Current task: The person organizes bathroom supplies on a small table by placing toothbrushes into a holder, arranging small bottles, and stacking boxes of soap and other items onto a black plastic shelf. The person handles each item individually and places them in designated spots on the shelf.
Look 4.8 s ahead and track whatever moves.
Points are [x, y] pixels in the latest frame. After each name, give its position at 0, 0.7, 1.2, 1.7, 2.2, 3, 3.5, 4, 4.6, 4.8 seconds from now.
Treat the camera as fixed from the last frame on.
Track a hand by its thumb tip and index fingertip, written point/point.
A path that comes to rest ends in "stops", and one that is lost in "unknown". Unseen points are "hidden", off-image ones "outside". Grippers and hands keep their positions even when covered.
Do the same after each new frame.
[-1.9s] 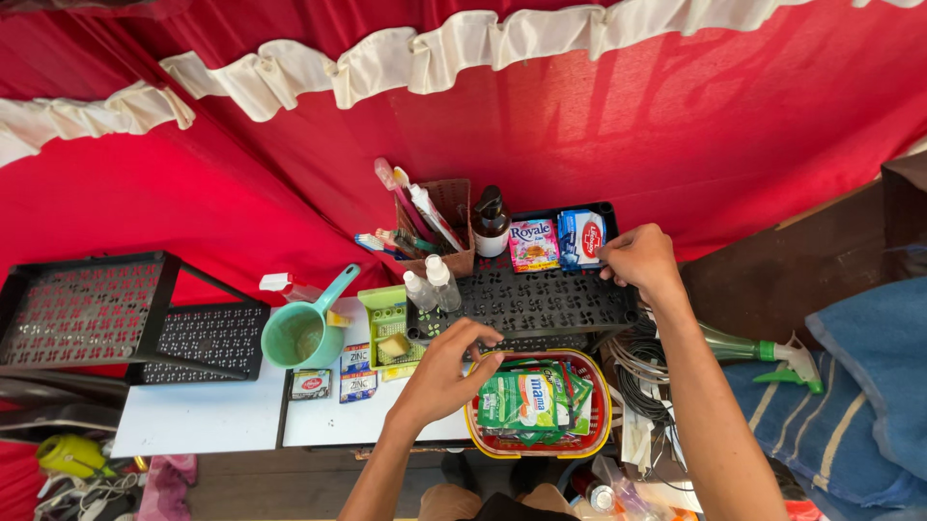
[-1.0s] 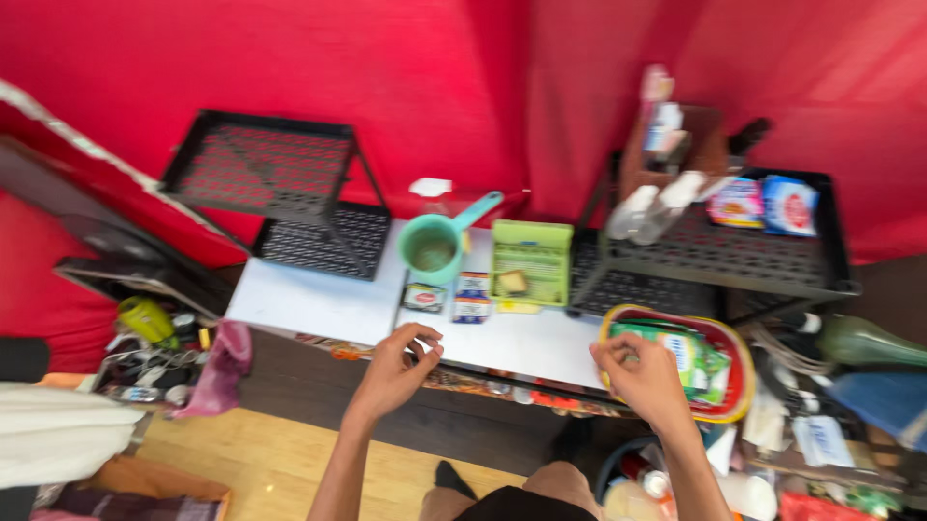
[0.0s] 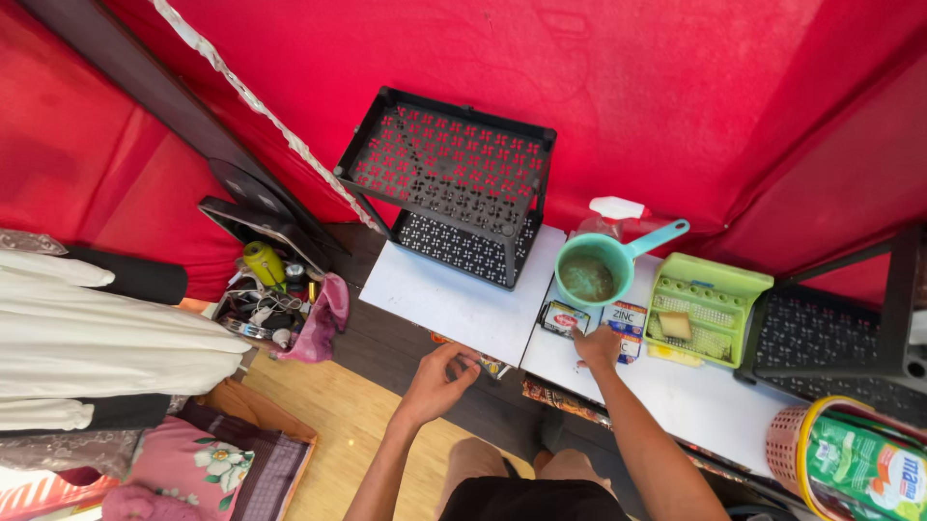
black and white Lifebuoy packet: [565, 320] [563, 344] [494, 310] [492, 307] [521, 308] [549, 368] outside [778, 490] [881, 427] [898, 418]
black and white Lifebuoy packet: hidden [565, 291] [565, 291] [567, 293] [592, 335] [613, 505] outside outside outside outside
left hand: [478, 368]/[478, 359] [527, 337]/[515, 327] [476, 301]/[472, 302] [482, 301]/[480, 302] [509, 302]/[507, 300] [531, 367]/[515, 361] outside outside outside/[911, 450] outside
right hand: [572, 325]/[591, 341] [564, 356]/[567, 366] [577, 308]/[596, 318] [569, 301]/[596, 308] [593, 352]/[606, 344] outside outside outside outside outside

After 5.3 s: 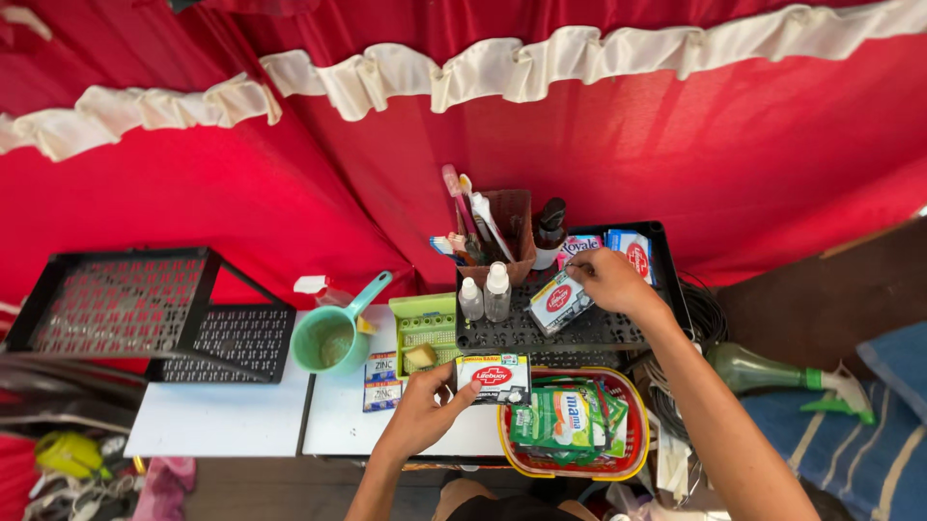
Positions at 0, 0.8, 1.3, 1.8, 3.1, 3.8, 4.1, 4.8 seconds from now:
black and white Lifebuoy packet: [494, 379] [493, 386] [498, 391] [498, 392] [555, 328] [553, 308] stops
left hand: [480, 386]/[471, 391] [485, 387]/[482, 387] [488, 391]/[482, 396] [486, 395]/[477, 405] [555, 334]/[549, 334] [506, 404]/[503, 408] [435, 423]/[434, 425] [192, 505]/[198, 492]
right hand: [570, 271]/[570, 269] [568, 332]/[559, 298] [560, 325]/[549, 302] [599, 296]/[585, 284] [585, 326]/[580, 319] [562, 289]/[579, 268] [560, 294]/[579, 285] [363, 474]/[374, 477]

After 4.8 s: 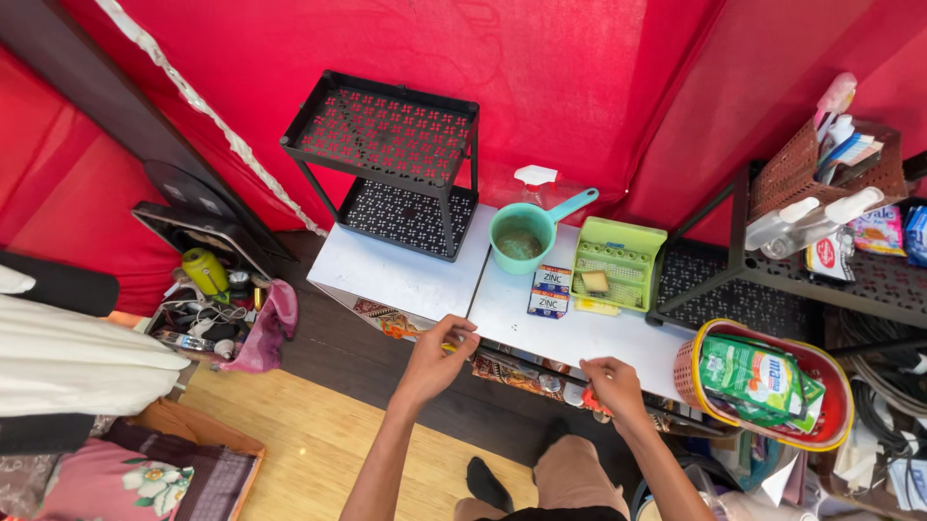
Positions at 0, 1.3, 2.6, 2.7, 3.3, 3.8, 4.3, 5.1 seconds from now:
strip of Zinc shampoo sachets: [549, 291] [546, 314] outside outside [699, 461] [899, 338] [898, 258] [861, 260]
left hand: [477, 338]/[475, 329] [446, 323]/[449, 321] outside outside [689, 441]/[692, 435] [820, 339]/[830, 334] [917, 307]/[917, 300] [872, 302]/[862, 296]
right hand: [583, 361]/[584, 367] [531, 308]/[535, 310] outside outside [730, 504]/[724, 504] outside outside outside

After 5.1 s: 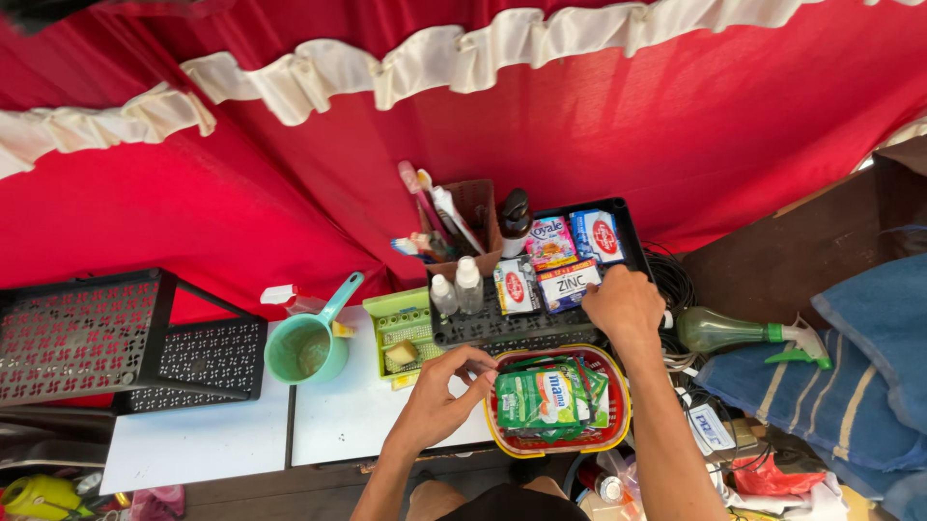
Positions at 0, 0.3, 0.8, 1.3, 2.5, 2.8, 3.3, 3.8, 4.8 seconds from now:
strip of Zinc shampoo sachets: [569, 285] [570, 286] [571, 257] stops
small yellow tube: [404, 381] [404, 381] [404, 381] [405, 403] [319, 414] [289, 439] [273, 445] [258, 442] outside
small yellow tube: [343, 330] [343, 330] [343, 330] [343, 330] [343, 330] [346, 332] [350, 335] [382, 410] outside
left hand: [494, 376]/[493, 368] [389, 403]/[392, 393] [284, 448]/[290, 438] [260, 469]/[267, 459] [292, 418]/[288, 419] [258, 450]/[257, 452] [241, 455]/[241, 459] [226, 446]/[226, 444] outside
right hand: [589, 288]/[614, 290] [558, 298]/[587, 299] [386, 411]/[399, 407] [392, 396]/[429, 392] [347, 363]/[357, 357] [337, 346]/[337, 318] [332, 348]/[339, 335] [345, 422]/[366, 413] outside

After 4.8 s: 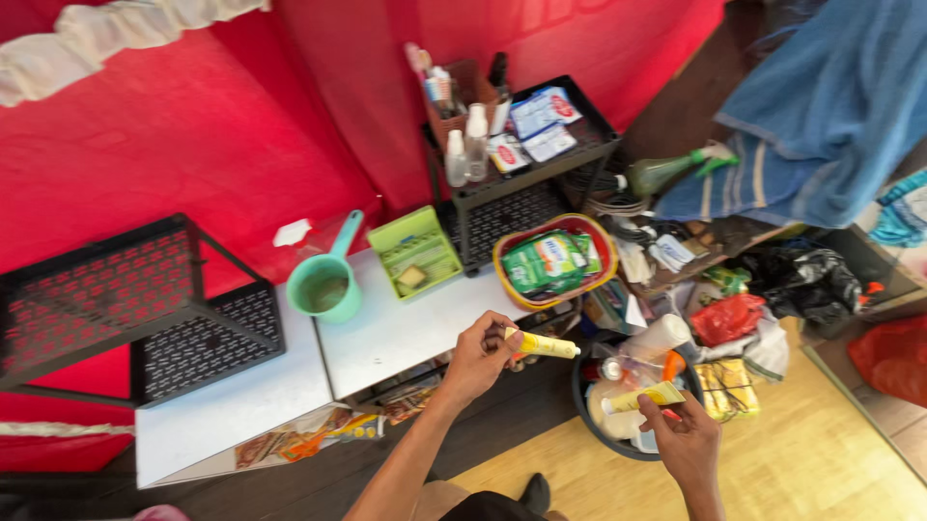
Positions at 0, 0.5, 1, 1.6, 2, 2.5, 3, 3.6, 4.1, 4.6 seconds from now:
small yellow tube: [543, 344] [488, 261] [420, 215] [410, 226] [457, 209] [520, 167] [508, 164] [503, 176] stops
small yellow tube: [645, 397] [643, 265] [492, 158] [460, 170] [468, 161] stops
left hand: [521, 334]/[517, 332] [468, 258]/[461, 250] [391, 200]/[390, 197] [387, 208]/[382, 209] [438, 190]/[431, 191] [507, 145]/[495, 141] [507, 179]/[488, 177] [494, 224]/[477, 215] [472, 305]/[471, 304] [516, 297]/[502, 293]
right hand: [644, 401]/[651, 394] [659, 265]/[664, 249] [492, 148]/[495, 130] [463, 157]/[463, 143] [503, 133]/[504, 124] [549, 136]/[541, 140] [529, 133]/[528, 133] [555, 175]/[555, 174] [579, 266]/[584, 263] [593, 267]/[602, 258]

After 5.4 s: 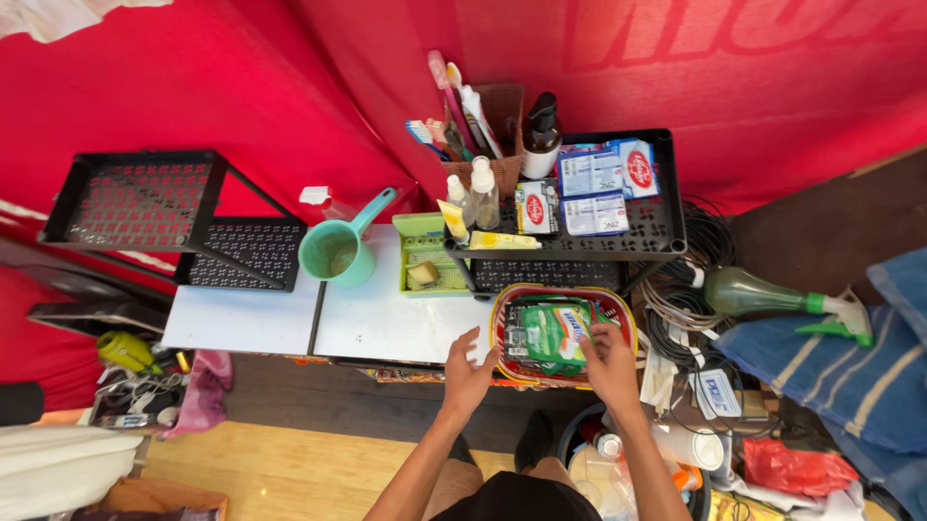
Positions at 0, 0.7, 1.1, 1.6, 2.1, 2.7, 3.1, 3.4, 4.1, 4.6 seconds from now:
green Mama soap pouch: [556, 333] [479, 385] [432, 383] [358, 393] [204, 445] [65, 430] [29, 398] [22, 387] [104, 331] [166, 317]
black and green antibacterial soap pouch: [516, 330] [516, 330] [529, 334] [411, 381] outside outside outside outside outside outside
left hand: [500, 348]/[478, 325] [465, 385]/[465, 375] [423, 389]/[425, 378] [347, 403]/[352, 391] [190, 458]/[198, 453] [44, 442]/[53, 435] [8, 408]/[16, 402] [4, 391]/[14, 387] [98, 332]/[106, 330] [153, 325]/[156, 316]
right hand: [581, 338]/[588, 331] [551, 342]/[585, 341] [568, 347]/[593, 350] [544, 347]/[552, 340] [355, 400]/[353, 394] [209, 353]/[208, 358] [165, 313]/[169, 314] [175, 307]/[193, 310] [153, 329]/[164, 312] [174, 331]/[191, 328]

